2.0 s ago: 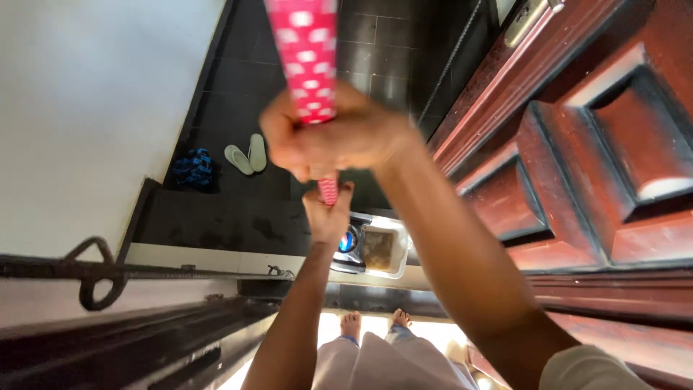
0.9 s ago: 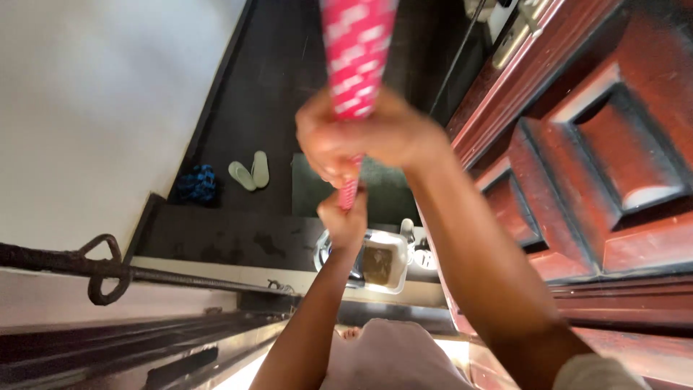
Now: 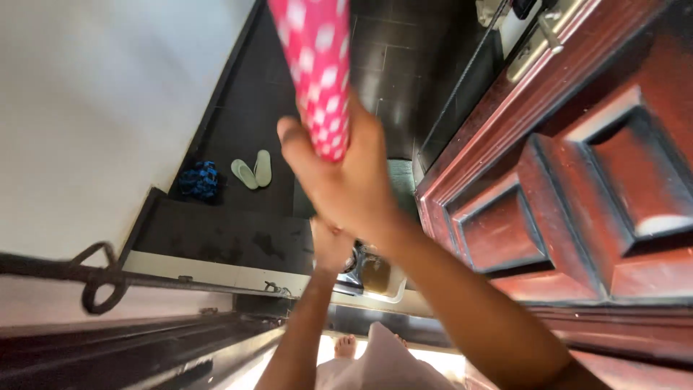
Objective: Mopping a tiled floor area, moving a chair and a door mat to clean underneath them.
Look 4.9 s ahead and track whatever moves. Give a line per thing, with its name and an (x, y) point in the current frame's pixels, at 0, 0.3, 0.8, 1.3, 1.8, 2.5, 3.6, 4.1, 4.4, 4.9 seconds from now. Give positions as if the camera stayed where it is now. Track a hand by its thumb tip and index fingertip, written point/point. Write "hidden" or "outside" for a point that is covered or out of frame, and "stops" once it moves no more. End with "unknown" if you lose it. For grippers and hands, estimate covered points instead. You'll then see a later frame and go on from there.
string mop with pink polka-dot handle: (331, 154) (340, 215) (342, 209) (319, 192) (344, 198) (347, 158) (288, 211) outside outside outside
left hand: (359, 218)/(358, 214) (359, 215)/(354, 230) (363, 208)/(353, 212) (331, 166)/(298, 169) (353, 209)/(340, 207) (354, 211)/(351, 218) (311, 232)/(304, 225) (226, 374)/(240, 368) outside outside
right hand: (297, 121)/(307, 102) (277, 137)/(271, 143) (288, 103)/(329, 142) (272, 150)/(291, 174) (324, 136)/(344, 149) (287, 137)/(311, 144) (255, 232)/(273, 237) unknown

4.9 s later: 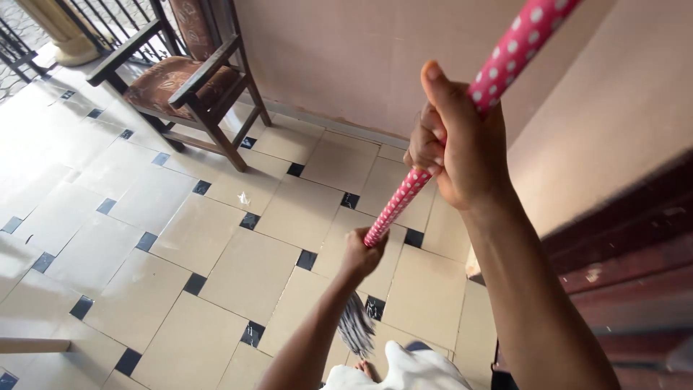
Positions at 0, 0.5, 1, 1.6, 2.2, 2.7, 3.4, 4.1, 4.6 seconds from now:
string mop with pink polka-dot handle: (384, 222) (273, 123) (237, 27) (249, 17) outside (284, 0) (335, 28) (398, 69) (435, 120)
left hand: (387, 231)/(381, 245) (301, 152)/(295, 164) (266, 71)/(255, 66) (271, 59)/(267, 65) (287, 52)/(287, 53) (306, 62)/(304, 64) (342, 82)/(335, 85) (393, 118)/(384, 120) (422, 170)/(414, 170)
right hand: (439, 64)/(459, 133) outside/(261, 17) outside outside outside outside outside outside (474, 42)/(465, 51)

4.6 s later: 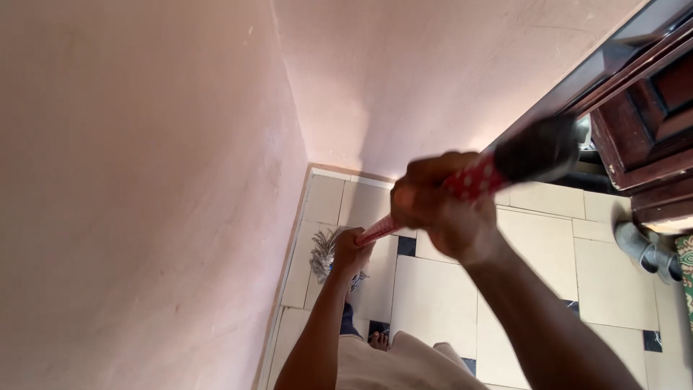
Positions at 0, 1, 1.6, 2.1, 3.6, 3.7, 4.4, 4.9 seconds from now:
string mop with pink polka-dot handle: (374, 232) (411, 176) (437, 186) (418, 196) (193, 369) (203, 371) (224, 389) outside
left hand: (375, 238)/(371, 247) (394, 187)/(389, 193) (419, 198)/(408, 206) (394, 212)/(385, 217) (249, 318)/(248, 321) (262, 314)/(262, 310) (267, 325)/(266, 330) (294, 351)/(291, 354)
right hand: (408, 192)/(437, 213) (480, 124)/(499, 156) (540, 119)/(546, 156) (510, 134)/(538, 161) outside outside outside outside

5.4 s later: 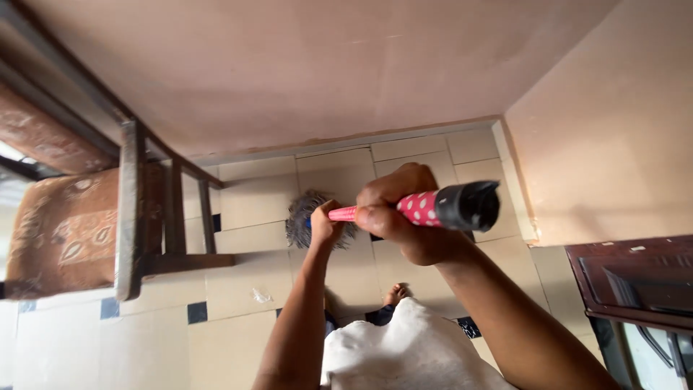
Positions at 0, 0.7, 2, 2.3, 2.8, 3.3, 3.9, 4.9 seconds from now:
string mop with pink polka-dot handle: (342, 214) (195, 263) outside outside outside outside outside outside
left hand: (348, 212)/(342, 213) (250, 254)/(246, 253) (259, 337)/(255, 336) (230, 372)/(225, 378) outside (97, 384)/(96, 386) outside outside
right hand: (372, 214)/(381, 225) (71, 285)/(108, 295) outside outside outside outside outside outside

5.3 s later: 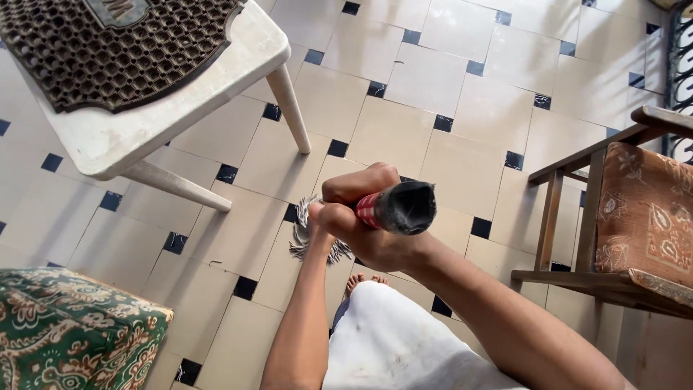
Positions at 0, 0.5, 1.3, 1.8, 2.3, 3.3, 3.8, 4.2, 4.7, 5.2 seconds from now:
string mop with pink polka-dot handle: (363, 211) (249, 230) (133, 231) (162, 264) (163, 228) (358, 239) (417, 268) (464, 281) (521, 285) (593, 268)
left hand: (358, 213)/(354, 219) (290, 220)/(288, 234) (221, 222)/(214, 228) (219, 258)/(224, 269) (241, 221)/(234, 234) (364, 243)/(355, 248) (411, 274)/(402, 277) (449, 264)/(443, 266) (535, 268)/(530, 275) (557, 278)/(558, 290)
right hand: (319, 210)/(367, 221) (112, 195)/(164, 206) outside outside/(40, 249) outside/(30, 249) (360, 195)/(387, 227) (458, 233)/(475, 270) (473, 250)/(484, 293) (550, 228)/(552, 275) (652, 235)/(645, 253)

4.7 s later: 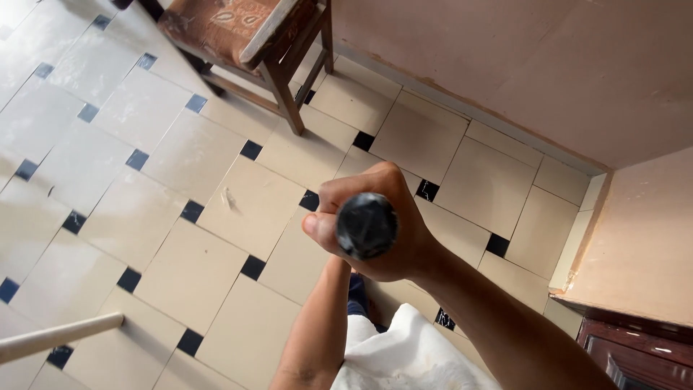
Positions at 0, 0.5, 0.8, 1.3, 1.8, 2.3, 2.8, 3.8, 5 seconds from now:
string mop with pink polka-dot handle: (365, 230) (369, 160) (397, 194) (569, 209) outside outside outside outside (669, 357)
left hand: (359, 189)/(364, 193) (373, 172)/(383, 174) (393, 172)/(402, 173) (486, 183)/(493, 179) (616, 210)/(620, 203) (692, 255)/(690, 242) (678, 283)/(666, 281) outside/(684, 308) (585, 317)/(573, 313)
right hand: (310, 224)/(356, 239) (347, 139)/(361, 150) (393, 158)/(433, 183) (581, 194)/(606, 201) outside outside outside outside outside

